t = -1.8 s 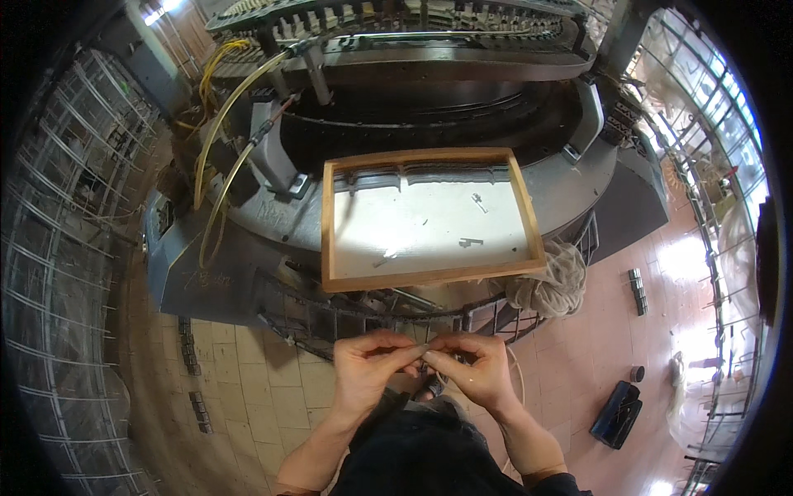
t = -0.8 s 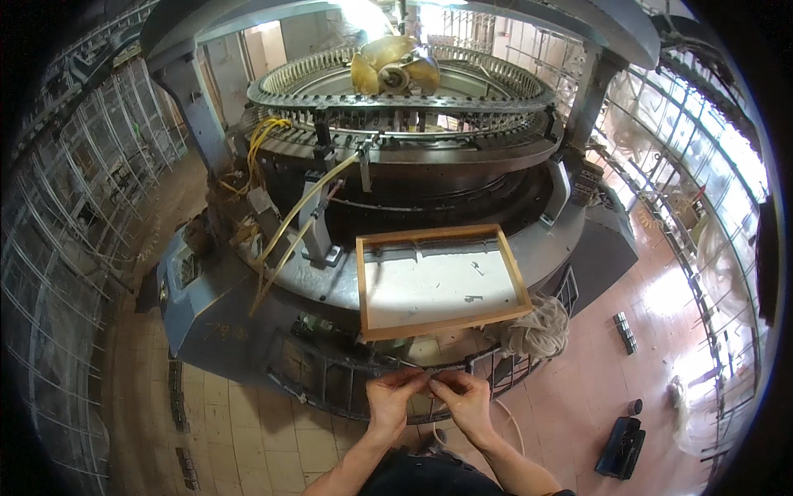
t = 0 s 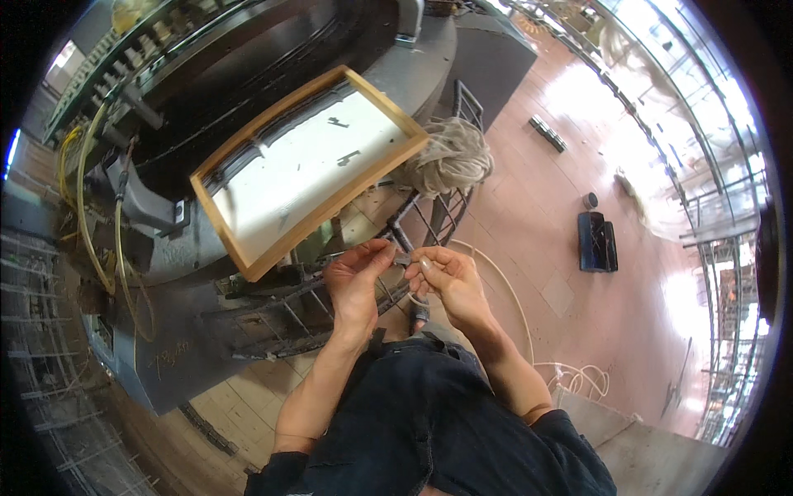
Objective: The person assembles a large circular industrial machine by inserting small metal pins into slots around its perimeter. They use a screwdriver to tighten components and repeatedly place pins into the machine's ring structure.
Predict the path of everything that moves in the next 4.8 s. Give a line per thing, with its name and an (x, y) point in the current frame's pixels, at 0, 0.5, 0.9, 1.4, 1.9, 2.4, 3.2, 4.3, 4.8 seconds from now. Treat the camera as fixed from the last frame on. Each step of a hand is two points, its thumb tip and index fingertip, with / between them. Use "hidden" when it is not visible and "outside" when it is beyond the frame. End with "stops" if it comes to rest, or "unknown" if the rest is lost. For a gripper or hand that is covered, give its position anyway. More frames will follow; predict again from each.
small stack of flat metal pins: (401, 258) (421, 258) (431, 257) (442, 260) (436, 260) (443, 266) (439, 271) (442, 269) (389, 267)
left hand: (389, 249)/(386, 244) (412, 249)/(411, 244) (419, 248)/(417, 243) (434, 252)/(432, 244) (432, 255)/(430, 248) (441, 268)/(437, 251) (432, 269)/(424, 248) (439, 271)/(431, 253) (376, 270)/(361, 244)
right hand: (419, 259)/(407, 257) (431, 257)/(423, 260) (447, 254)/(434, 253) (450, 264)/(442, 258) (438, 277)/(441, 264) (438, 295)/(447, 266) (435, 297)/(442, 273) (436, 297)/(440, 267) (406, 265)/(395, 233)

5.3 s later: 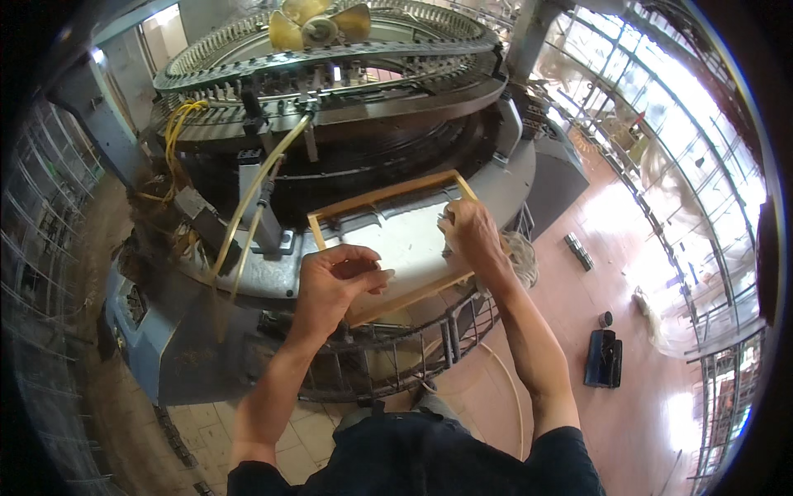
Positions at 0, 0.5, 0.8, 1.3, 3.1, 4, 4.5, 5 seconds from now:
small stack of flat metal pins: (388, 274) (365, 245) (376, 211) (407, 195) (400, 181) (405, 183) (401, 171) (403, 176)
left hand: (380, 271)/(377, 260) (362, 243)/(356, 236) (371, 217)/(367, 211) (402, 191)/(403, 186) (400, 178)/(404, 173) (403, 178)/(408, 176) (396, 169)/(402, 169) (396, 172)/(399, 170)
right hand: (442, 222)/(451, 220) (378, 223)/(388, 224) (395, 218)/(400, 222) (411, 204)/(407, 207) (385, 92)/(394, 94) (391, 102)/(381, 92) (408, 116)/(409, 117) (408, 177)/(410, 180)

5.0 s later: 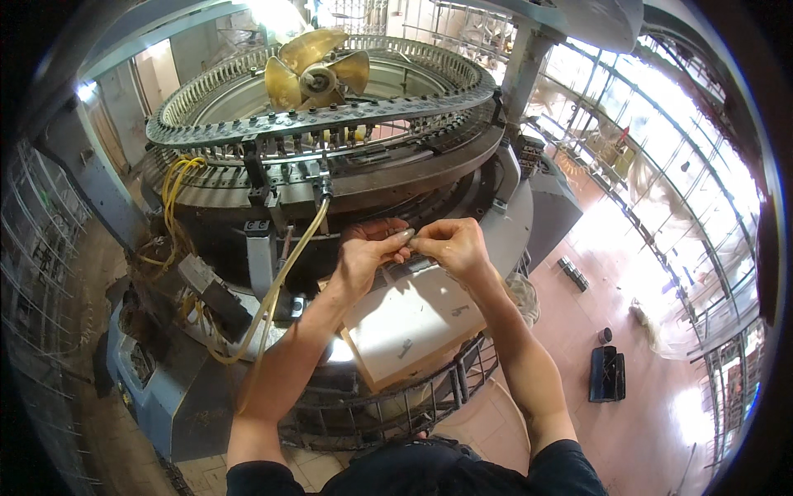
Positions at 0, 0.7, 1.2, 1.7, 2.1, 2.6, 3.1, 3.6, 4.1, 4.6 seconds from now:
thin flat metal pin: (413, 242) (388, 157) (370, 154) (373, 155) hidden hidden hidden hidden hidden hidden
thin flat metal pin: hidden hidden hidden hidden hidden (411, 238) (375, 153) (369, 155) (371, 155) hidden
right hand: (416, 238)/(418, 240) (398, 159)/(401, 159) (378, 150)/(387, 147) (394, 155)/(394, 150) (417, 190)/(419, 192) (415, 234)/(416, 236) (389, 154)/(390, 153) (382, 153)/(382, 148) (393, 157)/(386, 152) (418, 219)/(421, 225)

